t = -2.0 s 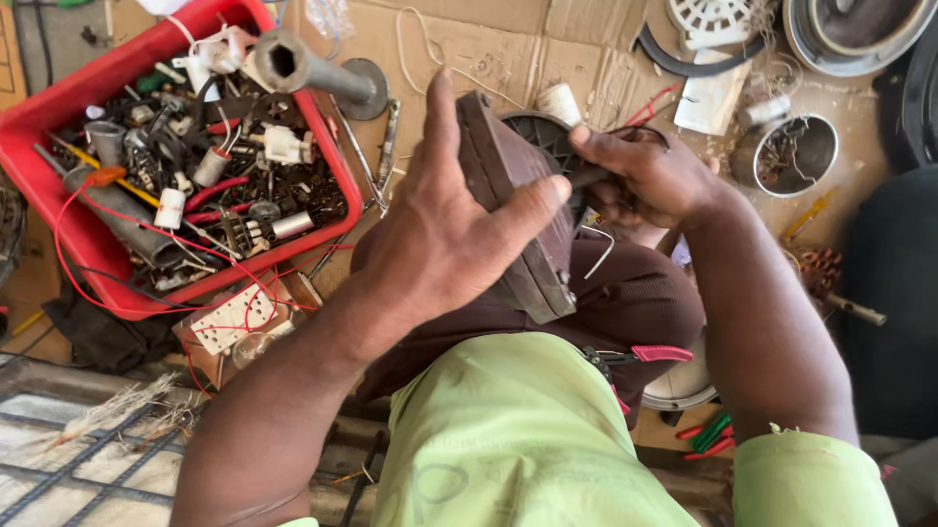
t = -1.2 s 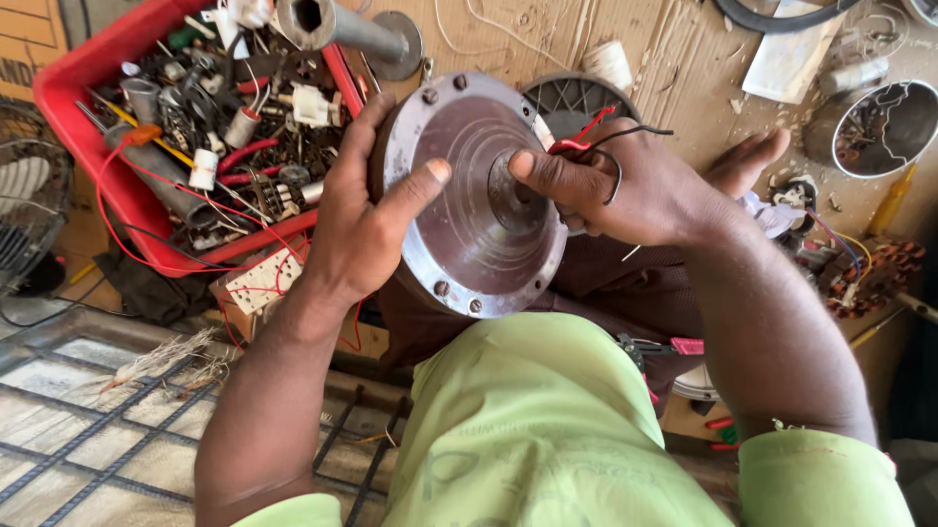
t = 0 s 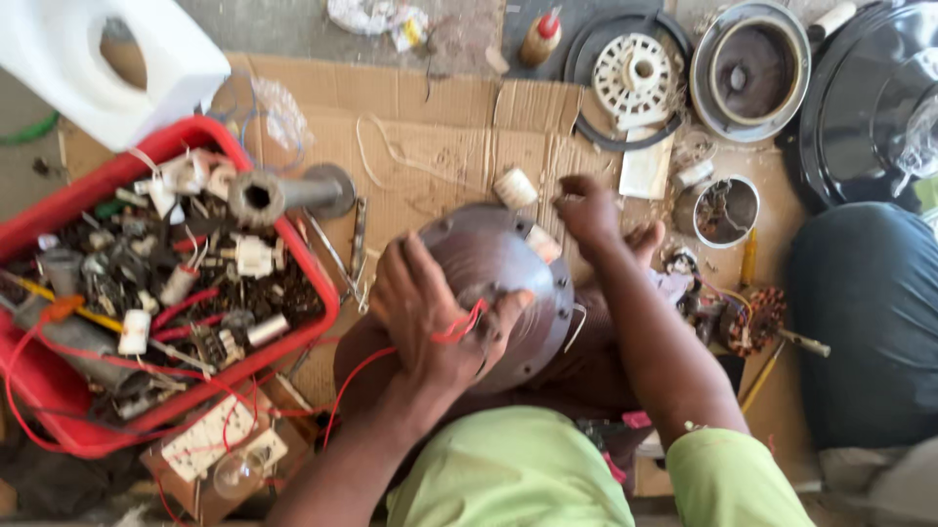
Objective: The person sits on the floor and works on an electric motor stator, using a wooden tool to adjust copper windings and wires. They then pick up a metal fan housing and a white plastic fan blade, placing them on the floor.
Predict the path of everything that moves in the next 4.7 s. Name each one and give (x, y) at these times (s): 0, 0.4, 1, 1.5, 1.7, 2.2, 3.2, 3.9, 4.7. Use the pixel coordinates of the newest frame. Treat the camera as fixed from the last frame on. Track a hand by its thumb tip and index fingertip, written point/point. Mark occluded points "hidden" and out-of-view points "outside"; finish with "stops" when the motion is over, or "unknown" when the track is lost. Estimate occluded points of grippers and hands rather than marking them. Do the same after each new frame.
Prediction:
brown round fan motor: (484, 297) (512, 277) (512, 277) (512, 277) (512, 277) (512, 277) (512, 277) (512, 277) (417, 324)
roll of white thread: (514, 187) (516, 192) (648, 96) (638, 102) outside (632, 210) (916, 238) (724, 196) (715, 209)
left hand: (529, 295)/(408, 227) (439, 335)/(359, 241) (589, 170)/(566, 47) (585, 145)/(578, 24) (549, 86)/outside (529, 279)/(560, 191) (770, 269)/(800, 180) (405, 223)/(397, 156) (308, 360)/(275, 334)
right hand: (549, 201)/(557, 182) (508, 217)/(526, 186) (652, 186)/(628, 14) (573, 173)/(574, 75) (573, 193)/(556, 156) (651, 218)/(642, 191) (791, 289)/(820, 147) (711, 196)/(726, 190) outside/(830, 4)

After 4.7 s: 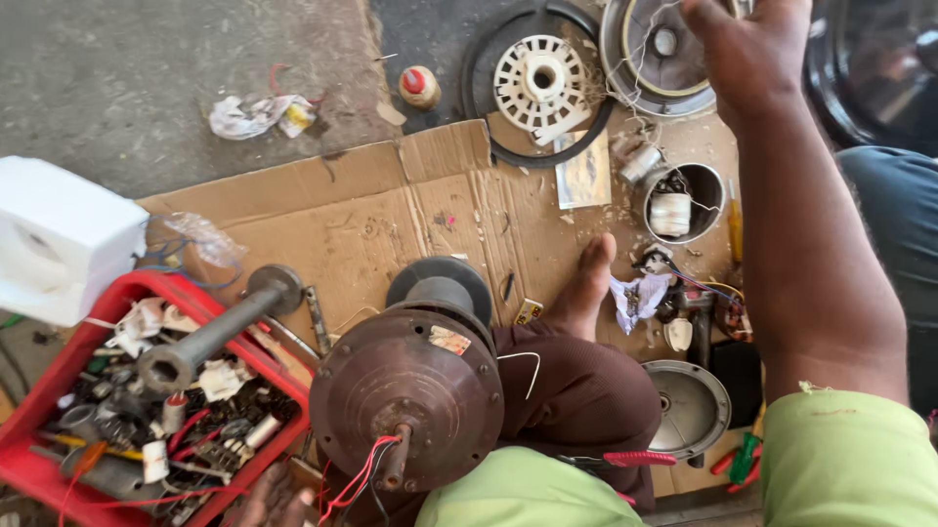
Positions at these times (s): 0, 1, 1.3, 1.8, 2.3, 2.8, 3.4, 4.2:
brown round fan motor: (406, 398) (387, 408) (366, 403) (372, 390) (379, 385) (386, 377) (388, 408) (326, 450)
roll of white thread: (670, 214) (670, 214) (670, 214) (667, 210) (934, 407) (820, 443) (804, 445) (783, 448)
small steel cup: (683, 202) (683, 202) (683, 218) (678, 206) (937, 390) (829, 443) (799, 450) (799, 450)
large grey plastic spool: (440, 296) (440, 296) (440, 296) (440, 296) (440, 296) (440, 296) (440, 296) (539, 239)
left hand: (304, 476)/(272, 453) (290, 462)/(257, 438) (277, 457)/(240, 428) (322, 430)/(245, 373) (364, 413)/(269, 343) (393, 405)/(288, 329) (381, 412)/(319, 362) (286, 429)/(317, 401)
right hand: outside (757, 177)/(811, 161) (681, 239)/(684, 220) (655, 230)/(659, 217) (896, 418)/(907, 387) (803, 457)/(808, 447) (775, 376)/(772, 364) (594, 289)/(604, 257)

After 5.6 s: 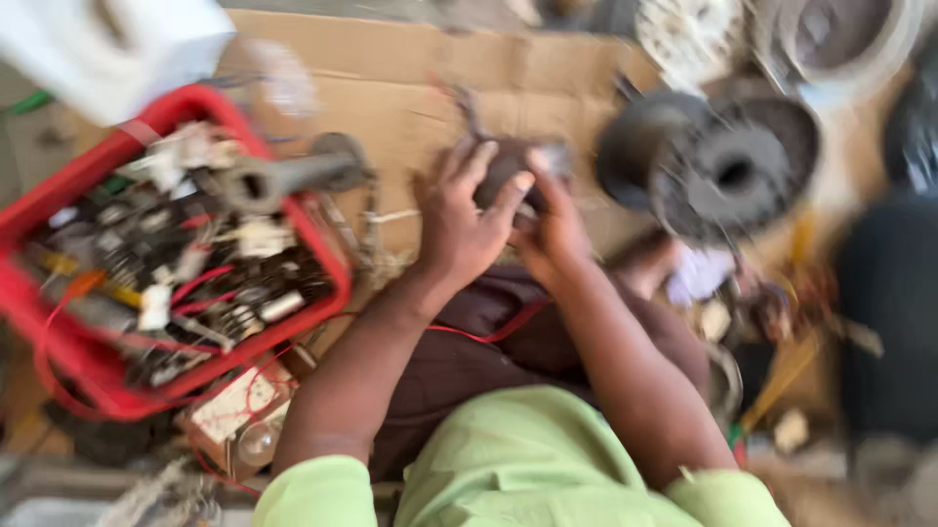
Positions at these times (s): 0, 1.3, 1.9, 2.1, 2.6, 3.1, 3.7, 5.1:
brown round fan motor: (506, 176) (511, 160) (512, 159) (511, 160) (515, 160) (528, 159) (524, 172) (511, 193)
metal-handled hammer: hidden (712, 334) (725, 343) (729, 342) (718, 341) (737, 399) (729, 440) (669, 297)
left hand: (514, 173)/(488, 137) (496, 167)/(476, 137) (496, 165)/(478, 134) (497, 167)/(478, 136) (506, 167)/(483, 136) (520, 170)/(503, 132) (525, 194)/(510, 149) (550, 256)/(537, 219)
right hand: (532, 162)/(516, 156) (700, 351)/(724, 352) (713, 358)/(734, 353) (722, 360)/(736, 355) (710, 360)/(725, 355) (728, 373)/(727, 373) (706, 405)/(676, 385) (738, 473)/(723, 474)

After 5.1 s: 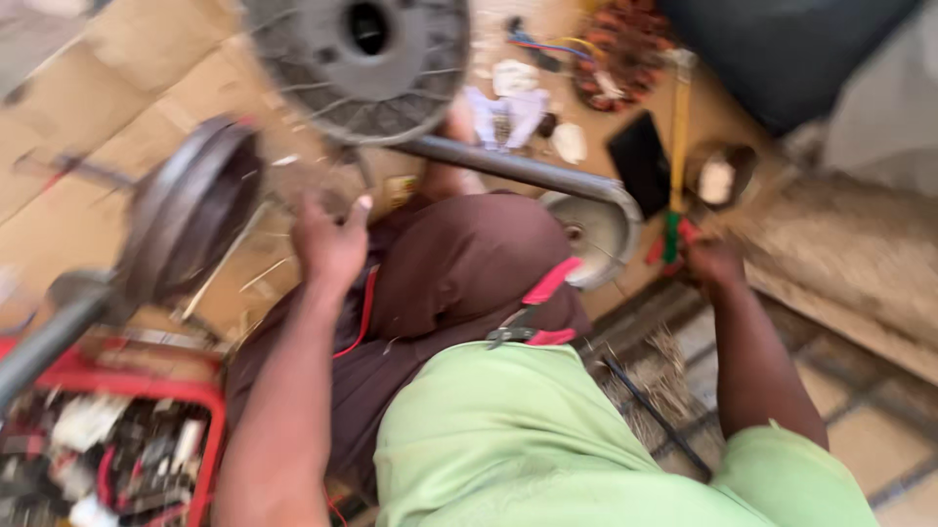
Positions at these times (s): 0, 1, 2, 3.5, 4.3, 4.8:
brown round fan motor: (191, 212) (191, 212) (187, 185) (229, 233) (111, 475) (111, 475)
long yellow screwdriver with green handle: (677, 161) (776, 187) outside (133, 377) (267, 485) outside
left hand: (361, 202)/(314, 181) (207, 436)/(129, 401) (230, 190)/(148, 155) (262, 224)/(182, 203) (88, 453)/(195, 397) outside
right hand: (690, 235)/(680, 243) (790, 297)/(785, 291) (645, 166)/(630, 130) (236, 297)/(154, 225) (339, 353)/(321, 336) unknown

